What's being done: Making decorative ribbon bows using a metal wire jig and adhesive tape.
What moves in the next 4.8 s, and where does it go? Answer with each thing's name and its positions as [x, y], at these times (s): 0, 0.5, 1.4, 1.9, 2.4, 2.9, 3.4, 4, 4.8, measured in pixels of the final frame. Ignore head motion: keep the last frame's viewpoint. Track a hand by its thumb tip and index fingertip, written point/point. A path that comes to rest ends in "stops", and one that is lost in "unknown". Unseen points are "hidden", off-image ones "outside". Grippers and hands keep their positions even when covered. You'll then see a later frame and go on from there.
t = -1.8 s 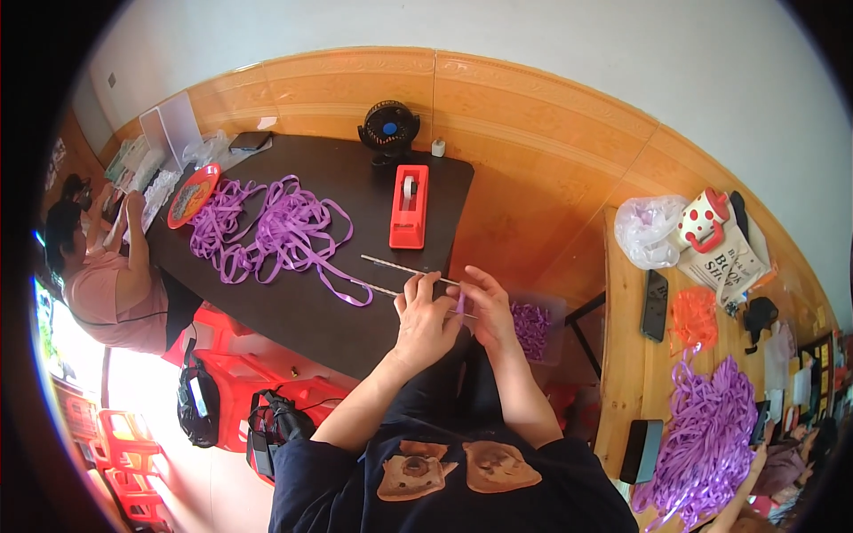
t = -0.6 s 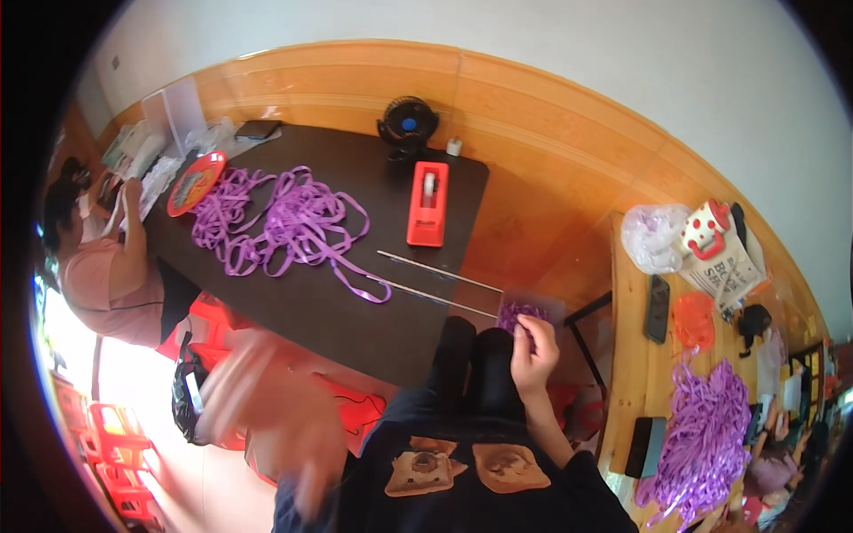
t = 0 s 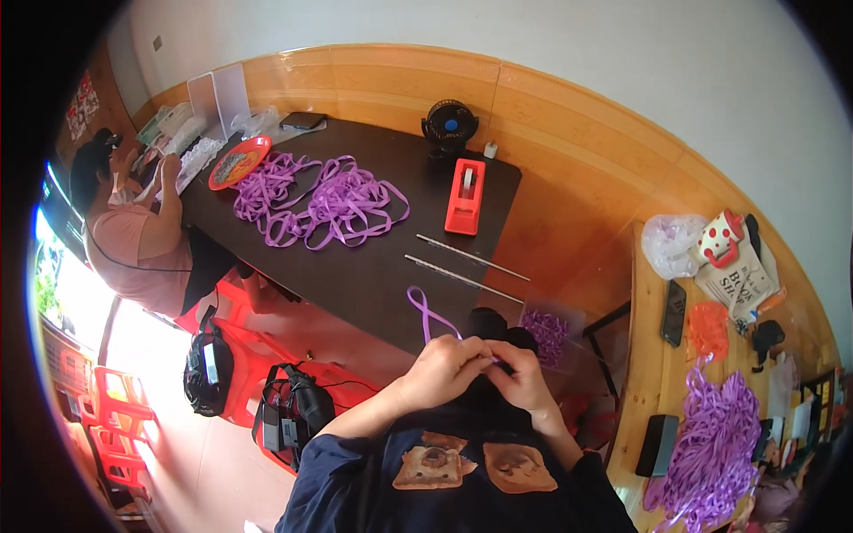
purple ribbon loop: [433, 320] [532, 347] [516, 344] [517, 288] [504, 306] [489, 338] [485, 338] [487, 335] [492, 331]
left hand: [486, 363]/[490, 356] [483, 359]/[494, 362] [512, 347]/[519, 347] [510, 311]/[514, 307] [501, 326]/[505, 324] [471, 390]/[478, 391] [463, 390]/[470, 386] [466, 396]/[466, 392] [497, 329]/[502, 327]
right hand: [489, 366]/[482, 347] [578, 334]/[583, 315] [537, 325]/[536, 318] [535, 269]/[533, 262] [495, 305]/[494, 298] [469, 388]/[465, 387] [454, 409]/[451, 408] [450, 410]/[450, 413] [456, 421]/[455, 419]

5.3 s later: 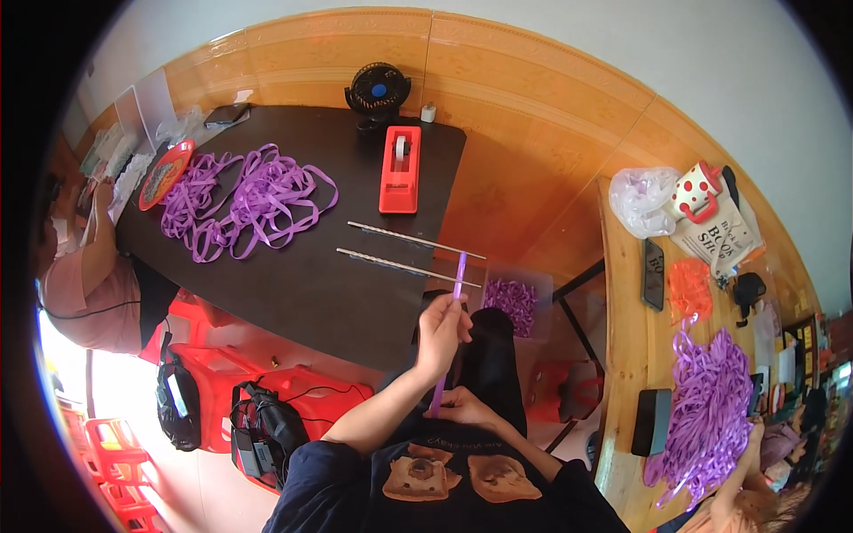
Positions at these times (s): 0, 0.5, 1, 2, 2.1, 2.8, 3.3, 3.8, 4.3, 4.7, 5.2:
purple ribbon loop: [454, 304] [458, 289] [457, 286] [467, 255] [468, 254] [457, 275] [452, 279] [454, 294] [454, 298] stops
left hand: [458, 302]/[468, 299] [454, 303]/[466, 298] [446, 329]/[461, 329] [457, 307]/[462, 297] [457, 300]/[461, 290] [462, 264]/[470, 265] [454, 286]/[464, 285] [455, 286]/[464, 286] [457, 289]/[466, 287] [455, 305]/[463, 303] [448, 336]/[457, 336]
right hand: [429, 416]/[426, 414] [466, 373]/[461, 370] [457, 305]/[453, 291] [471, 223]/[468, 230] [471, 225]/[468, 231] [461, 280]/[457, 283] [455, 329]/[460, 309] [451, 346]/[447, 346] [441, 352]/[442, 350] [441, 357]/[439, 360] [473, 339]/[476, 328]

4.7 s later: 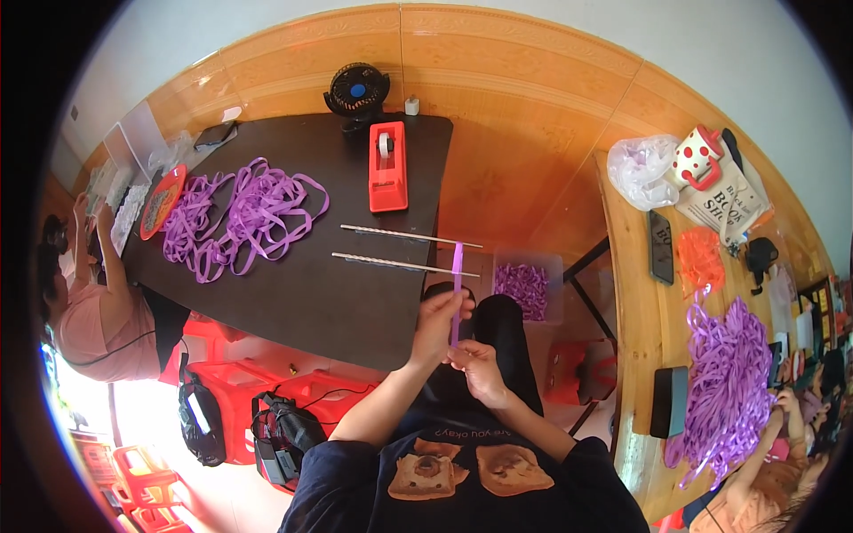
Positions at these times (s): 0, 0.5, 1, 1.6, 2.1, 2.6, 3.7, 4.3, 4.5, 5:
purple ribbon loop: [456, 293] [456, 296] [456, 287] [459, 248] [465, 246] [458, 267] [455, 261] [455, 263] [459, 262] hidden
left hand: [458, 297]/[466, 293] [454, 329]/[463, 328] [450, 351]/[460, 349] [465, 336]/[472, 327] [462, 290]/[466, 280] [455, 260]/[464, 256] [445, 269]/[459, 278] [423, 252]/[466, 275] [428, 252]/[473, 274] [433, 251]/[477, 267]
right hand: [450, 350]/[448, 354] [480, 330]/[482, 319] [457, 322]/[451, 309] [461, 226]/[462, 228] [457, 217]/[457, 227] [462, 272]/[458, 271] [453, 286]/[444, 288] [489, 246]/[487, 241] [422, 181]/[421, 180] [389, 162]/[391, 167]

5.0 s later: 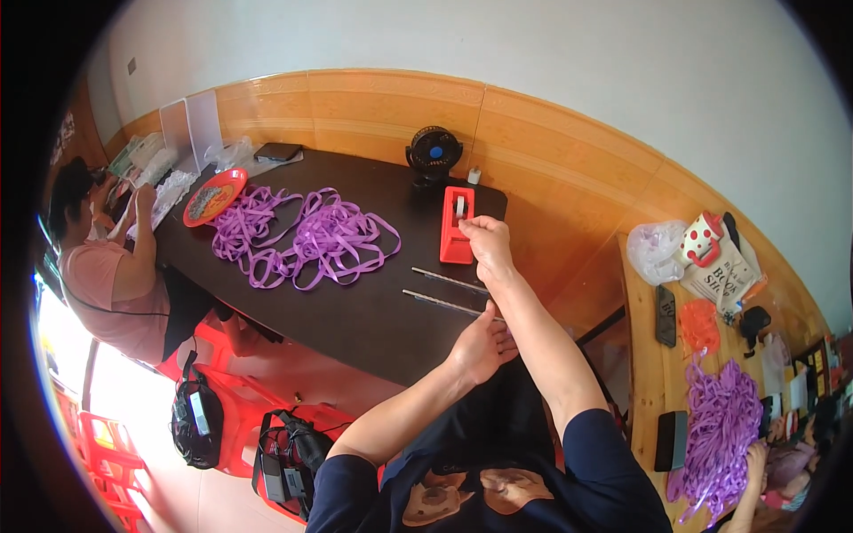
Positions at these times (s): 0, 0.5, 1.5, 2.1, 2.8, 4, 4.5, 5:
piece of clear tape: [460, 223] [457, 258] [509, 309] [502, 314] hidden hidden hidden hidden
right hand: [460, 223]/[460, 228] [456, 261]/[460, 269] [512, 312]/[515, 319] [504, 314]/[523, 319] [502, 311]/[520, 317] [518, 321]/[516, 317] [531, 309]/[513, 309] [543, 299]/[509, 291]

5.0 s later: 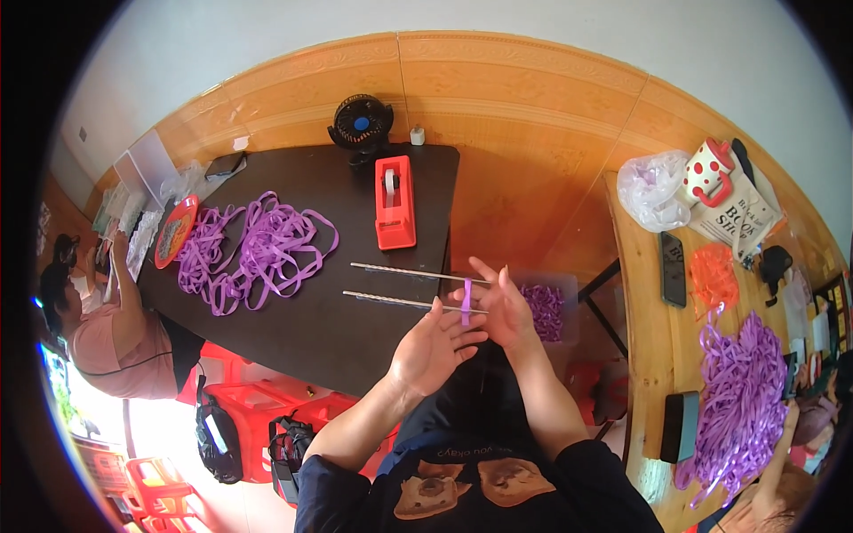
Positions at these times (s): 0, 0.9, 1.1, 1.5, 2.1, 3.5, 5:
right hand: [509, 270]/[470, 264] [489, 299]/[495, 275] [472, 303]/[474, 280] [460, 298]/[449, 272] [472, 292]/[465, 272] [470, 281]/[476, 273] [461, 289]/[450, 291]

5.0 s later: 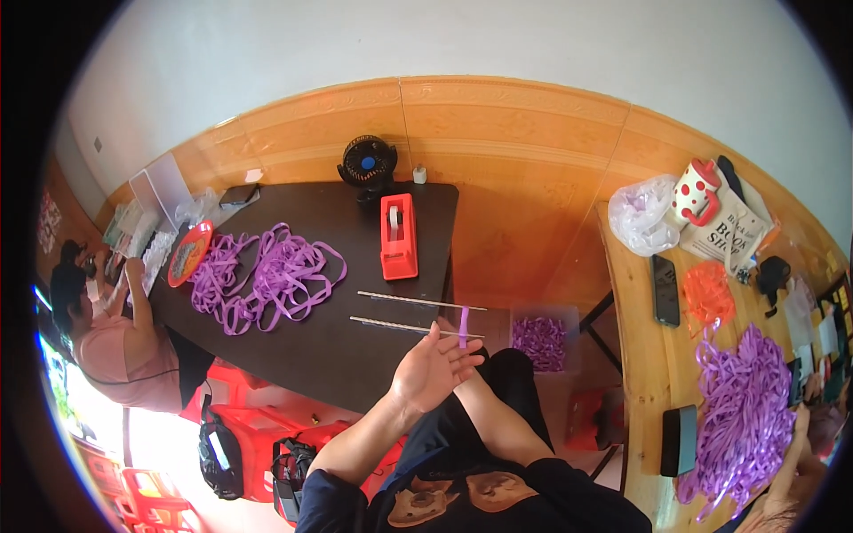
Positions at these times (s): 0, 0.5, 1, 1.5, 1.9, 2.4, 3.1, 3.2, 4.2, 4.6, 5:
purple ribbon loop: [464, 326] [466, 323] [547, 323] hidden hidden hidden hidden hidden hidden hidden hidden
purple ribbon loop: hidden hidden hidden [318, 259] [259, 241] [205, 279] [472, 384] [479, 385] [564, 384] [533, 390] [506, 394]
purple ribbon loop: hidden hidden hidden hidden [319, 282] [256, 350] [405, 382] [405, 380] [330, 311] stops
left hand: [433, 325]/[474, 337] [443, 327]/[476, 332] [457, 417]/[479, 413] [350, 279]/[338, 273] [257, 170]/[263, 174] [212, 233]/[214, 238] [368, 368]/[364, 357] [360, 365]/[358, 358] [515, 413]/[519, 403] [495, 409]/[501, 408] [502, 417]/[509, 396]
right hand: [463, 318]/[452, 320] [483, 302]/[469, 290] [552, 296]/[544, 284] [533, 348]/[534, 342] [539, 341]/[537, 335] [486, 349]/[482, 332] [521, 333]/[486, 333] [533, 335]/[495, 334] [621, 357]/[577, 359] [573, 359]/[575, 346] [518, 389]/[504, 379]

